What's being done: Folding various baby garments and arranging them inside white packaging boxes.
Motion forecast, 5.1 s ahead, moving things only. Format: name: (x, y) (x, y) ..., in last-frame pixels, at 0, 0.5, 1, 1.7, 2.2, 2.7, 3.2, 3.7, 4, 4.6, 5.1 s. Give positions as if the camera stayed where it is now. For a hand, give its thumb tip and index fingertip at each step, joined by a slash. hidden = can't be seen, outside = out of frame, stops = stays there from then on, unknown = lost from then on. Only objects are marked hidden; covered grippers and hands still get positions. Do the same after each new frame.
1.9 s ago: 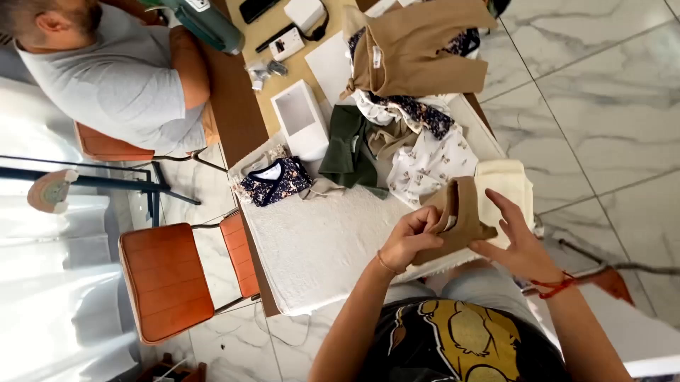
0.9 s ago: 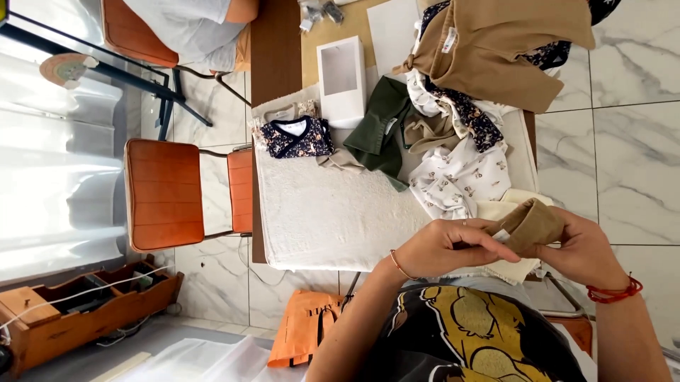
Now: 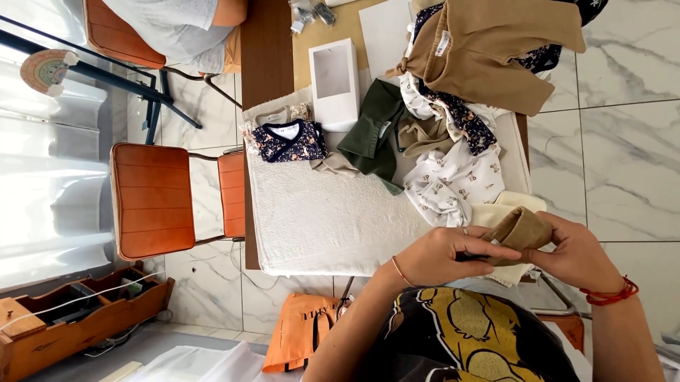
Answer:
brown baby pants: (517, 233) (518, 239) (473, 235) (311, 214) (277, 198) stops
brown baby pants: (491, 40) (491, 40) (491, 40) (491, 40) (491, 40) (427, 106) (297, 215) (326, 213) (331, 206) (326, 219) (331, 222)
brown knotted baby hat: (508, 91) (508, 91) (508, 91) (508, 91) (508, 91) (364, 129) (282, 152) stops
left hand: (492, 267)/(517, 254) (493, 272)/(522, 256) (442, 251)/(466, 229) (272, 232)/(260, 210) (273, 231)/(269, 219) (279, 234)/(283, 228) (235, 208)/(269, 222) (269, 215)/(272, 214) (261, 194)/(258, 185) (276, 231)/(260, 211) (285, 233)/(278, 238)
right hand: (517, 253)/(513, 221) (523, 251)/(518, 234) (490, 262)/(513, 243) (372, 194)/(371, 186) (418, 112)/(432, 98) (382, 146)/(393, 137) (288, 253)/(284, 233) (365, 234)/(370, 230) (377, 235)/(383, 225) (365, 243)/(372, 235) (371, 242)/(383, 236)

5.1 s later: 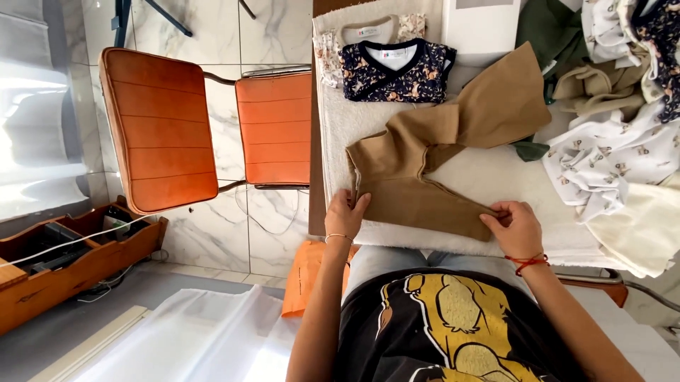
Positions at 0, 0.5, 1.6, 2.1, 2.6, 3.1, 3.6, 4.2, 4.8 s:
brown baby pants: (372, 154) (372, 154) (414, 172) (493, 173) (487, 117) (481, 55) stops
brown baby pants: (412, 183) (410, 181) (431, 154) (498, 173) (494, 111) (491, 48) stops
navy floral baby bodysuit: (396, 72) (396, 72) (396, 72) (396, 72) (405, 66) (356, 164) (339, 189) (319, 213) (357, 174)
left hand: (371, 197)/(354, 201) (351, 186)/(354, 193) (401, 185)/(404, 164) (382, 152)/(378, 139) (371, 86)/(356, 94) (349, 200)/(323, 194) (351, 239)/(347, 241) (318, 187)/(306, 192) (379, 226)/(369, 228)
right hand: (482, 216)/(496, 209) (485, 210)/(493, 207) (419, 177)/(414, 177) (499, 181)/(501, 179) unknown

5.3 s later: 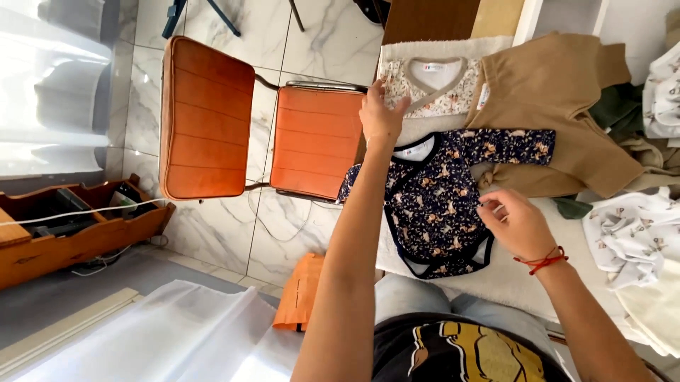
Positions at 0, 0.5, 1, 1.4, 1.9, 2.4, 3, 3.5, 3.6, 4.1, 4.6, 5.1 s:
navy floral baby bodysuit: (436, 202) (436, 202) (436, 202) (436, 202) (436, 202) (436, 202) (436, 202) (436, 202) (397, 292) (392, 270) (401, 266) (384, 180)
cream floral baby bodysuit: (430, 87) (447, 122) (423, 251) (462, 270) (430, 200) stops
left hand: (406, 103)/(379, 86) (446, 156)/(457, 157) (381, 296)/(365, 315) (368, 248)/(344, 262) (359, 173)/(348, 167) (403, 261)/(397, 255) (405, 263)/(393, 257) (411, 277)/(411, 269) (402, 267)/(395, 258) (401, 257)/(392, 252) (396, 259)/(391, 261) (399, 254)/(390, 252)
right hand: (480, 210)/(483, 198) (469, 166)/(497, 114) (499, 286)/(492, 270) (520, 226)/(526, 225) (477, 136)/(484, 128) (483, 243)/(490, 232) (485, 241)/(498, 227) (414, 255)/(412, 242) (416, 249)/(413, 241) (406, 254)/(412, 236) (410, 253)/(413, 247) (424, 268)/(425, 264)

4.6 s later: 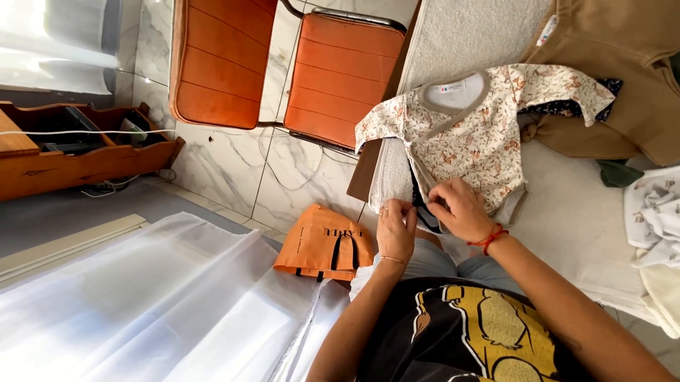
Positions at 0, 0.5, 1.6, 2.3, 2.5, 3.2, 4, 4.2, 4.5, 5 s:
navy floral baby bodysuit: (423, 210) (473, 190) stops
cream floral baby bodysuit: (467, 146) (466, 146) (483, 153) (488, 155) (488, 145) (492, 155) (502, 158) (500, 184) (495, 169) (484, 148)
left hand: (412, 209)/(407, 209) (417, 203)/(408, 200) (380, 120)/(382, 124) (438, 224)/(448, 220) (493, 219)/(499, 209) (452, 130)/(426, 111) (478, 122)/(467, 106) (450, 132)/(465, 138) (448, 194)/(463, 192) (439, 137)/(430, 139)
right hand: (429, 204)/(433, 198) (444, 218)/(445, 215) (644, 82)/(635, 77) (582, 220)/(571, 211) (581, 219)/(550, 230) (510, 118)/(534, 96) (532, 116)/(535, 100) (531, 134)/(523, 127) (558, 196)/(541, 185) (536, 132)/(540, 129)

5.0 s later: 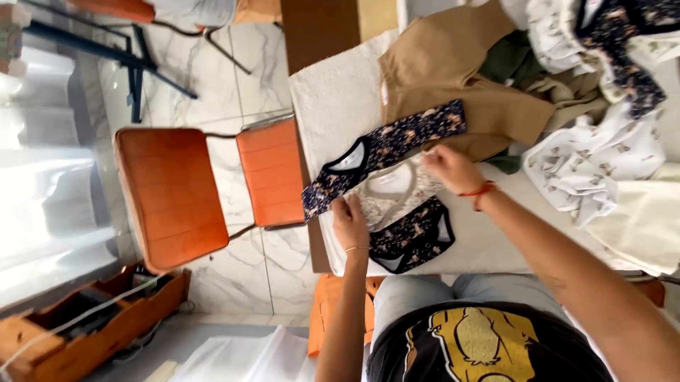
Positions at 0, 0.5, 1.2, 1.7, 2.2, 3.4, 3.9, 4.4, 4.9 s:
brown baby pants: (452, 76) (452, 76) (452, 76) (452, 76) (434, 66) (436, 71) (437, 64) (438, 63) (449, 74)
brown baby pants: (459, 72) (459, 72) (459, 72) (459, 72) (443, 63) (443, 67) (444, 60) (443, 60) (455, 68)
khaki knotted baby hat: (568, 90) (568, 90) (568, 90) (568, 90) (554, 92) hidden (647, 149) (573, 158) (573, 158)
small khaki baby garment: (579, 111) (579, 111) (604, 133) (603, 138) (603, 138) (603, 138) (603, 138) hidden hidden
grey-beige knotted baby hat: hidden hidden hidden hidden hidden hidden hidden (438, 165) (572, 233)
left hand: (353, 200)/(348, 203) (438, 203)/(446, 187) (587, 157)/(570, 145) (528, 166)/(527, 164) (509, 135)/(492, 103) (499, 147)/(498, 115) (450, 134)/(457, 110) (440, 120)/(455, 91) (587, 205)/(599, 157)
right hand: (423, 164)/(428, 157) (568, 149)/(573, 129) (635, 167)/(627, 152) outside (587, 102)/(584, 96) unknown

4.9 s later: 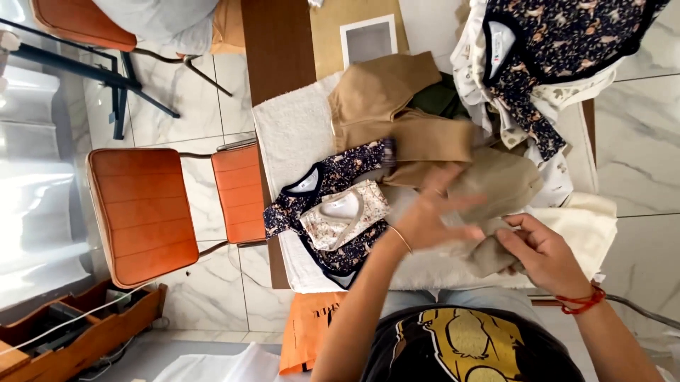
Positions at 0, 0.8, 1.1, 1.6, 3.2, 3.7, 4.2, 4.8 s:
grey-beige knotted baby hat: (489, 253) (404, 229) stops
stack of printed baby bodysuits: (552, 53) (552, 53) (552, 53) (570, 20) hidden hidden outside (530, 120)
khaki baby pants: hidden hidden hidden outside (522, 17) (467, 36) stops
grey-beige baby pants: hidden hidden hidden hidden hidden (603, 25) (632, 40) (471, 236)
left hand: (474, 230)/(484, 191) (377, 259)/(368, 237) (380, 254)/(383, 247) (469, 125)/(462, 107) (491, 18)/(475, 11) (597, 52)/(606, 48) (587, 36)/(588, 27) (476, 304)/(507, 284)
right hand: (499, 236)/(494, 236) (451, 172)/(449, 158) (507, 137)/(511, 118) (523, 56)/(553, 8) unknown

